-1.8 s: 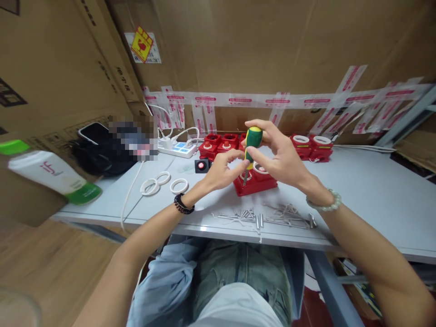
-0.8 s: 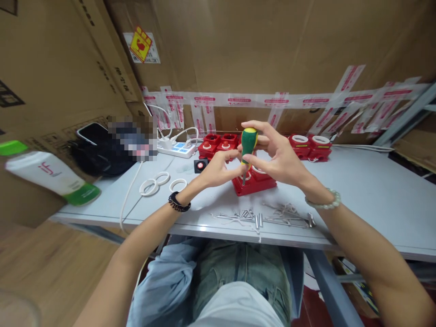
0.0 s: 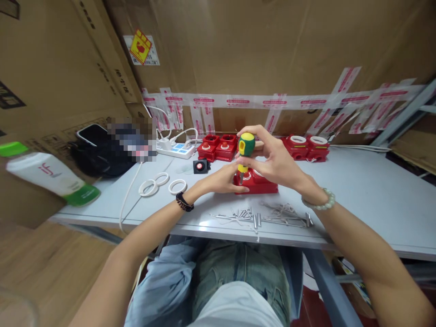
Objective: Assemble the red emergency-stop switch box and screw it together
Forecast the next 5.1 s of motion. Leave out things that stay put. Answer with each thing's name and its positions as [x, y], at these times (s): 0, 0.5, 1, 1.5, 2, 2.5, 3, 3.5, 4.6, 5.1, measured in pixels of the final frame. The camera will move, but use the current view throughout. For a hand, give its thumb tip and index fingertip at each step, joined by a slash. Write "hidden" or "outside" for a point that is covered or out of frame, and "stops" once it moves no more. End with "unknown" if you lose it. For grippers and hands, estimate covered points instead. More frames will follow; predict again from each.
green and yellow screwdriver: [244, 158] [267, 140] [303, 209] [303, 174] [284, 162] [290, 163] [309, 155] [315, 152] [282, 173] [294, 166]
red switch box with white ring: [256, 182] [252, 177] [237, 178] [237, 178] [231, 176] [232, 176] [234, 180] stops
small metal hammer with chain: hidden hidden [283, 208] [282, 174] [273, 165] [281, 180] [287, 184] [282, 186] [270, 172] [275, 162]
left hand: [248, 190]/[251, 169] [243, 190]/[250, 164] [224, 191]/[232, 166] [224, 191]/[232, 166] [219, 189]/[227, 163] [225, 189]/[230, 163] [280, 191]/[271, 182] [259, 171]/[259, 175] [267, 128]/[270, 132] [228, 130]/[228, 132]
right hand: [237, 161]/[238, 138] [258, 140]/[269, 116] [294, 215]/[307, 220] [299, 184]/[310, 184] [284, 170]/[291, 168] [287, 171]/[292, 171] [305, 136]/[317, 148] [315, 130]/[319, 142] [273, 185]/[271, 181] [286, 174]/[282, 173]

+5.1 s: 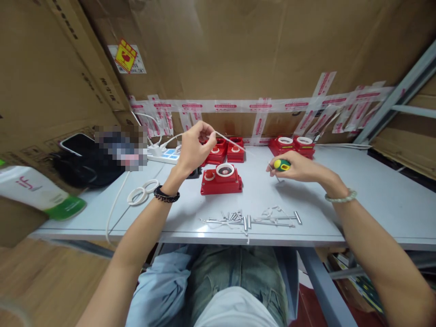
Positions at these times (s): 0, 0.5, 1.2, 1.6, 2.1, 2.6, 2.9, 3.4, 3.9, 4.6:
green and yellow screwdriver: [281, 166] [286, 162] [294, 154] [287, 158] [283, 168] [283, 154] [282, 152] [280, 150] [284, 158] [281, 158]
small metal hammer with chain: [262, 163] [252, 186] [264, 188] [264, 189] [262, 189] [261, 190] [260, 190] [260, 190] [265, 190] [265, 190]
left hand: [215, 134]/[214, 136] [244, 167]/[244, 168] [246, 177]/[249, 167] [246, 177]/[248, 164] [242, 179]/[248, 162] [241, 173]/[243, 151] [241, 167]/[241, 150] [239, 160]/[232, 144] [231, 191]/[234, 166] [230, 180]/[230, 158]

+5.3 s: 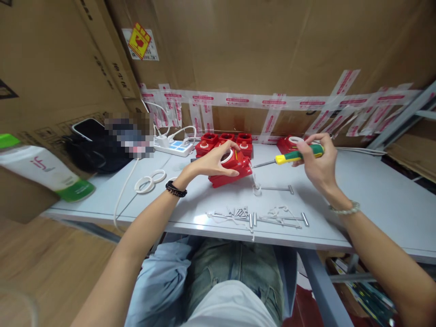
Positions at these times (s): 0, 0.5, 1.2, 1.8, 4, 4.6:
green and yellow screwdriver: [289, 157] [287, 155] [287, 158] [286, 156] hidden [332, 142]
red switch box with white ring: [230, 167] [230, 166] [229, 168] [229, 167] [228, 172] [267, 177]
left hand: [237, 173]/[239, 154] [238, 173]/[243, 152] [237, 174]/[244, 156] [238, 174]/[244, 156] [245, 181]/[245, 178] [288, 186]/[283, 184]
right hand: [298, 143]/[308, 142] [301, 139]/[296, 144] [303, 136]/[295, 150] [297, 148]/[299, 145] unknown

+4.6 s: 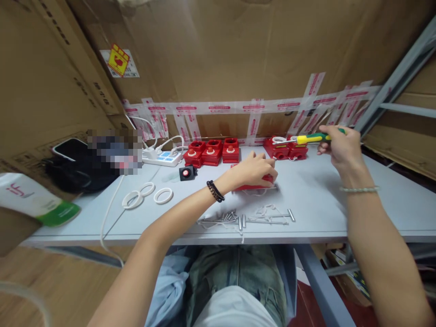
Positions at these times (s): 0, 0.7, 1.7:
green and yellow screwdriver: [308, 139] [335, 135] [281, 171]
red switch box with white ring: [253, 178] [274, 182] [271, 180]
left hand: [273, 184]/[269, 183] [294, 193]/[296, 185] [241, 192]/[241, 193]
right hand: [318, 130]/[323, 132] [346, 121]/[356, 124] [273, 185]/[267, 170]

